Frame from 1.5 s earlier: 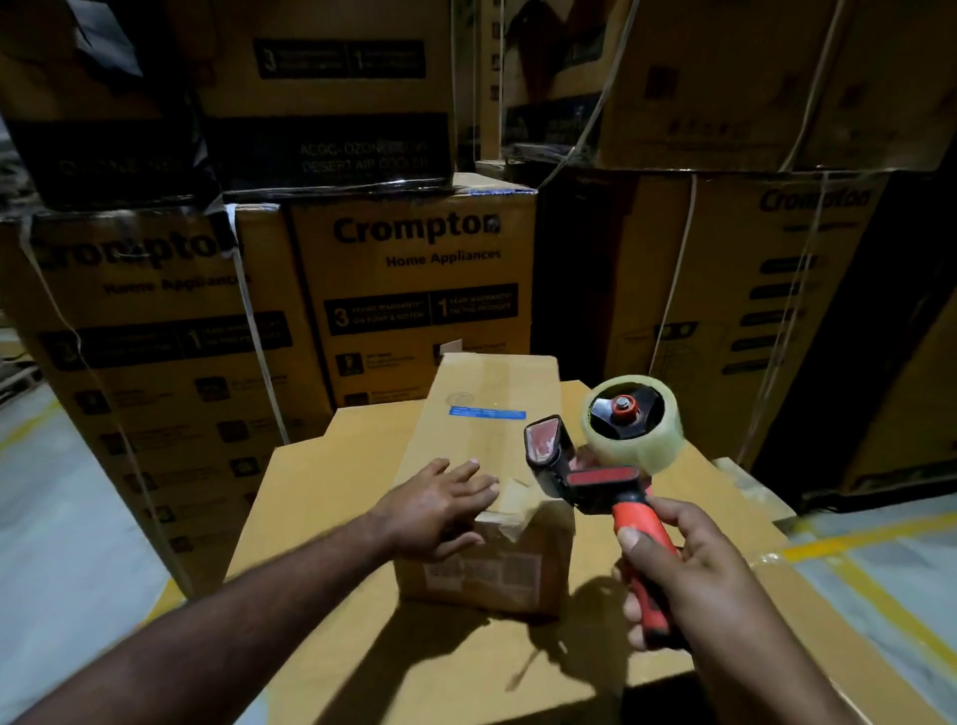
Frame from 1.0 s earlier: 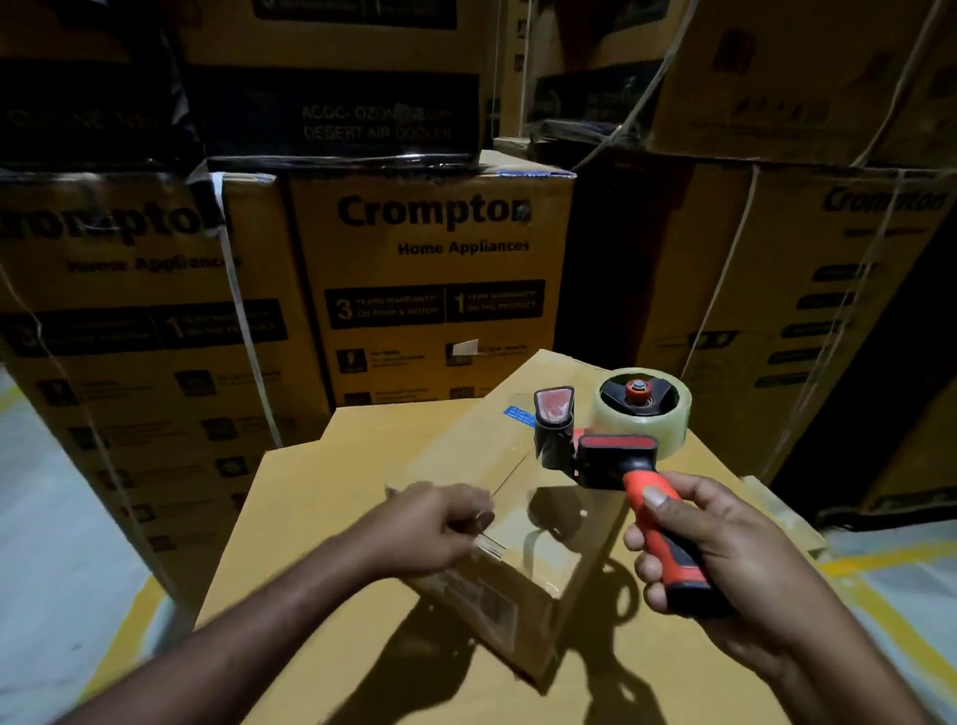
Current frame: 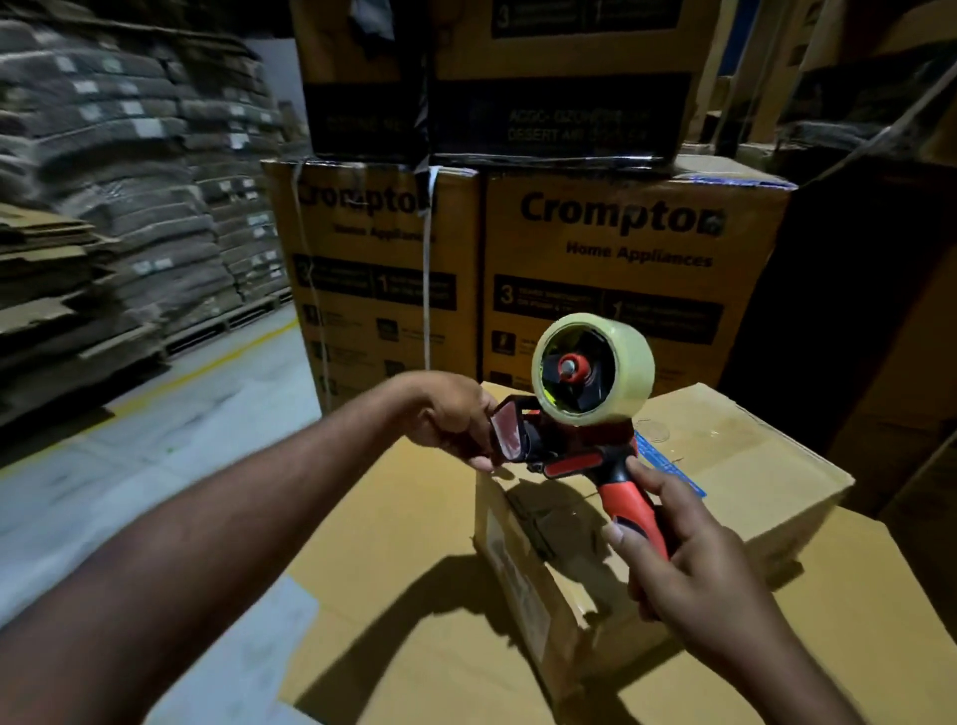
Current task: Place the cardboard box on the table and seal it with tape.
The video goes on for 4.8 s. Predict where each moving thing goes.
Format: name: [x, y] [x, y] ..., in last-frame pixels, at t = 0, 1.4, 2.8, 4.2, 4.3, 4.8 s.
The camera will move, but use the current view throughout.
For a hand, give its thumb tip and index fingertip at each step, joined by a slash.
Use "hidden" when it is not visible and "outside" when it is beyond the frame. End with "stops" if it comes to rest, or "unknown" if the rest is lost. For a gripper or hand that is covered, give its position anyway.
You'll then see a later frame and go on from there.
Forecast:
small cardboard box with blue label: [650, 516] [650, 516] [650, 516] [657, 550] [656, 558] [689, 580]
red-handled tape dispenser with clear tape roll: [583, 433] [529, 438] [534, 453] [621, 590] [620, 586] [677, 669]
left hand: [491, 449]/[508, 449] [493, 416]/[491, 415] [500, 441]/[483, 473] [557, 531]/[580, 508] [558, 530]/[582, 502] [600, 573]/[591, 494]
right hand: [603, 529]/[624, 462] [550, 503]/[567, 447] [554, 521]/[561, 459] [656, 719]/[667, 609] [656, 722]/[667, 612] outside/[754, 712]

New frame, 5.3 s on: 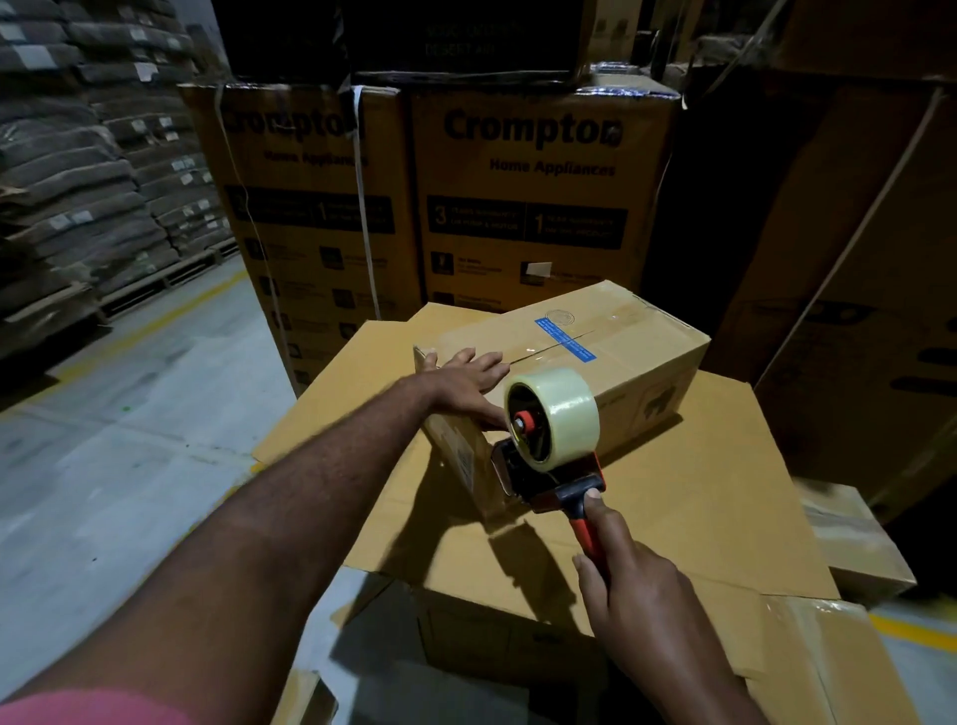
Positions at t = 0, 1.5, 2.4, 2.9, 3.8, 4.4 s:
small cardboard box with blue label: [559, 389] [549, 373] [547, 380] [540, 380] [504, 391] [513, 391]
red-handled tape dispenser with clear tape roll: [553, 456] [540, 469] [530, 491] [564, 490] [570, 432] [667, 321]
left hand: [514, 418]/[506, 360] [503, 429]/[500, 383] [499, 464]/[502, 387] [500, 403]/[501, 380] [405, 425]/[425, 377] [554, 335]/[572, 396]
right hand: [570, 543]/[598, 472] [537, 577]/[558, 499] [543, 569]/[562, 508] [582, 565]/[590, 520] [576, 492]/[590, 452] [645, 405]/[679, 348]

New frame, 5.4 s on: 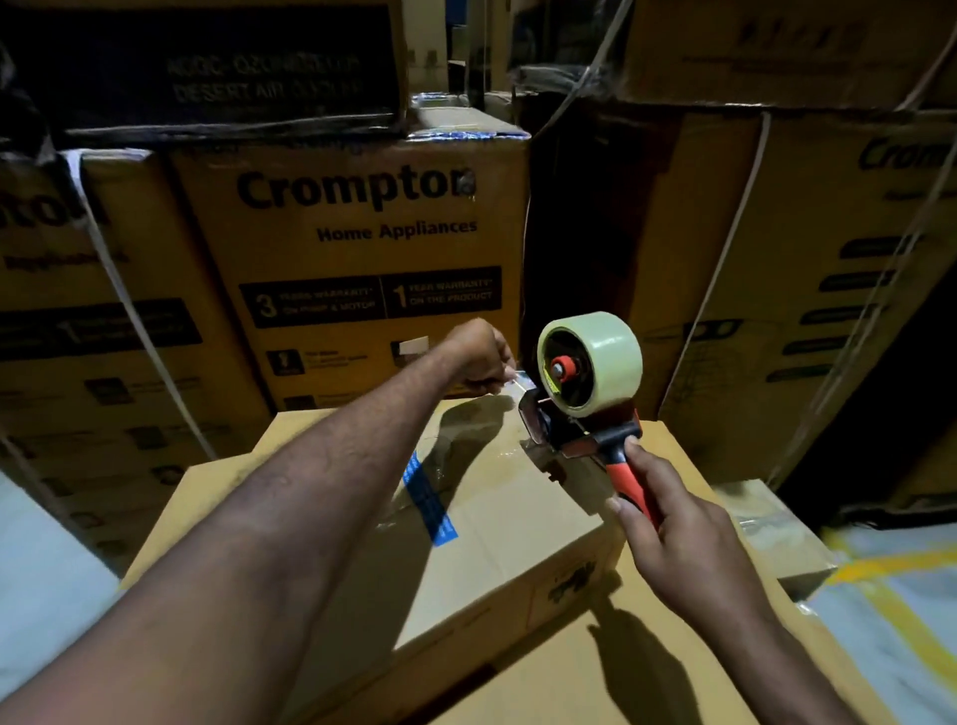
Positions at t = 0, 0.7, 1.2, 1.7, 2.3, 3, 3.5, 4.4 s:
red-handled tape dispenser with clear tape roll: [589, 411] [558, 391] [560, 389] [564, 383] [623, 432] [681, 503] [682, 508] [688, 538]
left hand: [514, 375]/[509, 372] [502, 372]/[502, 375] [489, 379]/[466, 357] [511, 389]/[531, 380] [555, 401]/[560, 391] [586, 422]/[577, 418] [616, 470]/[632, 485] [649, 523]/[649, 511]
right hand: [607, 500]/[627, 433] [573, 467]/[593, 410] [577, 456]/[593, 402] [588, 447]/[599, 395] [651, 516]/[664, 453] [725, 613]/[736, 534] [726, 627]/[737, 546] [726, 663]/[735, 579]

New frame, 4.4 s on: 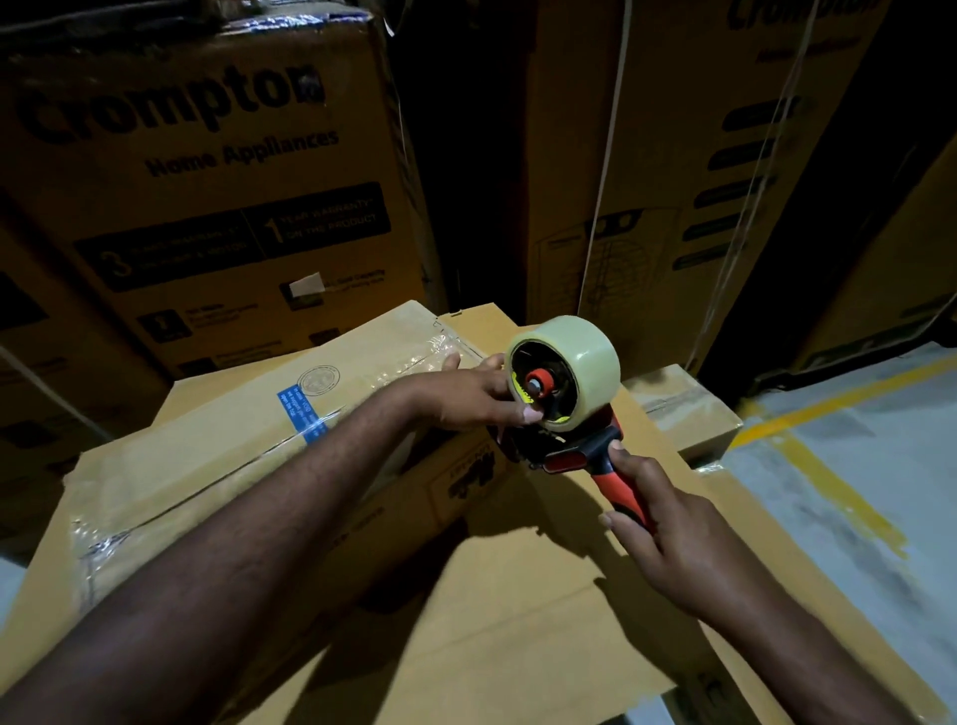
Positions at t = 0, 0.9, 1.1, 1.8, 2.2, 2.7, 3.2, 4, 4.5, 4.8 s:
small cardboard box with blue label: [307, 486] [307, 486] [307, 486] [307, 486] [307, 486] [307, 486] [220, 527] [168, 540] stops
red-handled tape dispenser with clear tape roll: [565, 416] [567, 435] [565, 439] [569, 438] [557, 440] [561, 458] [575, 466] [460, 427] stops
left hand: [532, 410]/[539, 401] [517, 496]/[547, 396] [508, 515]/[546, 406] [532, 426]/[548, 405] [515, 429]/[516, 341] [511, 446]/[525, 370] [462, 464]/[464, 415] [430, 415]/[433, 381] [410, 365]/[395, 334] [411, 345]/[389, 349]
right hand: [601, 515]/[608, 443] [590, 534]/[604, 472] [601, 536]/[612, 472] [599, 533]/[608, 470] [599, 534]/[604, 467] [594, 545]/[601, 487] [585, 509]/[591, 485] [454, 417]/[446, 414] [425, 449]/[433, 415] [425, 430]/[442, 430]

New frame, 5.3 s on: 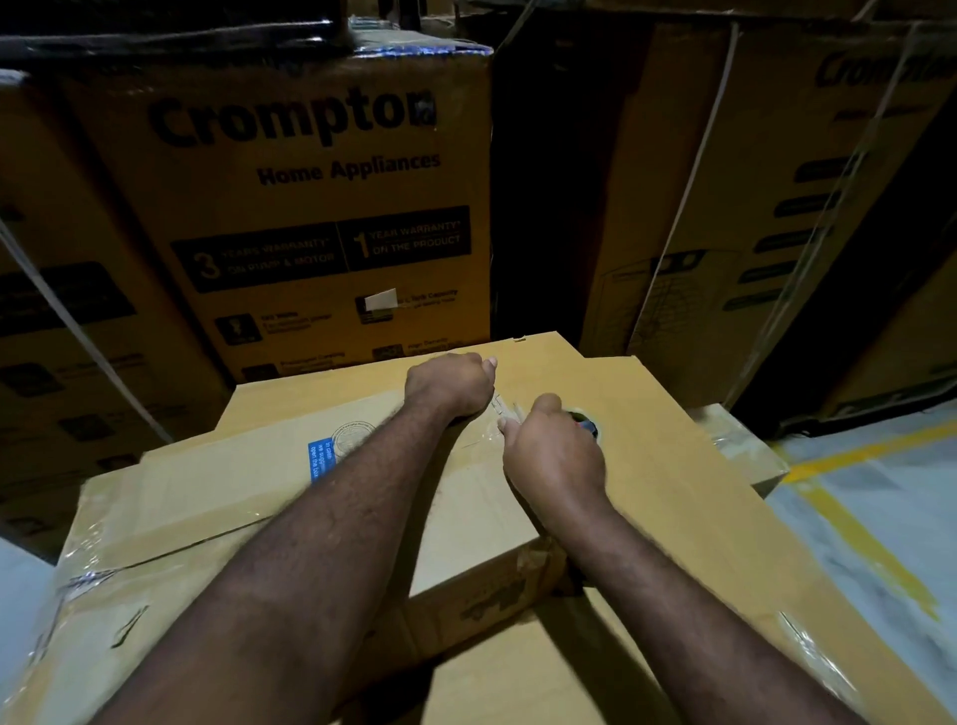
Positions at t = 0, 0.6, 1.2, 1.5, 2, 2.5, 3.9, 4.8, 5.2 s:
small cardboard box with blue label: [314, 541] [314, 541] [314, 541] [314, 541] [314, 541] [314, 541] [314, 541] [314, 541] [337, 563]
left hand: [490, 356]/[472, 370] [505, 367]/[485, 377] [494, 364]/[484, 379] [504, 371]/[483, 348] [157, 468]/[137, 461] [51, 620]/[82, 585] outside/[39, 680] [68, 566]/[89, 613] [81, 575]/[105, 562]
right hand: [510, 412]/[541, 412] [523, 418]/[521, 431] [539, 485]/[560, 480] [535, 473]/[558, 474] [534, 480]/[554, 476] [204, 633]/[226, 587] [53, 514]/[101, 498] [232, 479]/[243, 440] [486, 440]/[522, 420]

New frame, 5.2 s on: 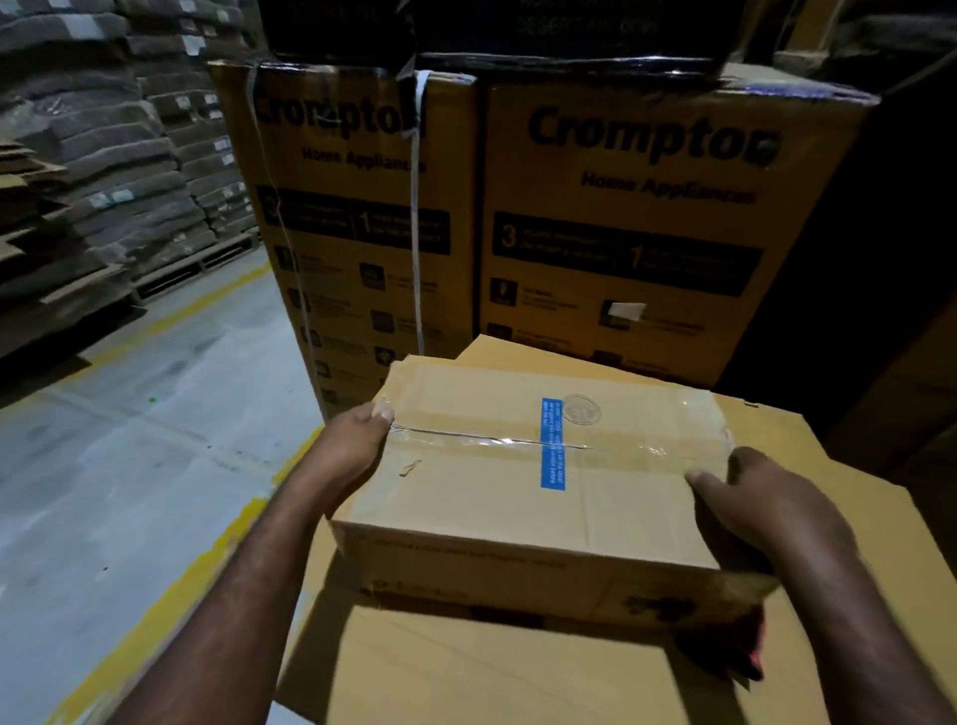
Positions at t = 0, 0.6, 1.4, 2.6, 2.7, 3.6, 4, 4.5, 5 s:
small cardboard box with blue label: [546, 486] [537, 525] [563, 535] [565, 524] [546, 520] [688, 591] hidden hidden hidden
red-handled tape dispenser with clear tape roll: [740, 635] [740, 635] [774, 518] [740, 465] stops
left hand: [385, 405]/[391, 406] [346, 437]/[355, 444] [684, 621]/[766, 556] [716, 631]/[735, 545] [708, 633]/[734, 547] [561, 574]/[500, 513] outside/[864, 547] outside outside
right hand: [691, 468]/[733, 471] [698, 463]/[714, 441] [752, 563]/[763, 569] [704, 421]/[693, 423] [689, 415]/[679, 409] [698, 496]/[702, 447] outside unknown

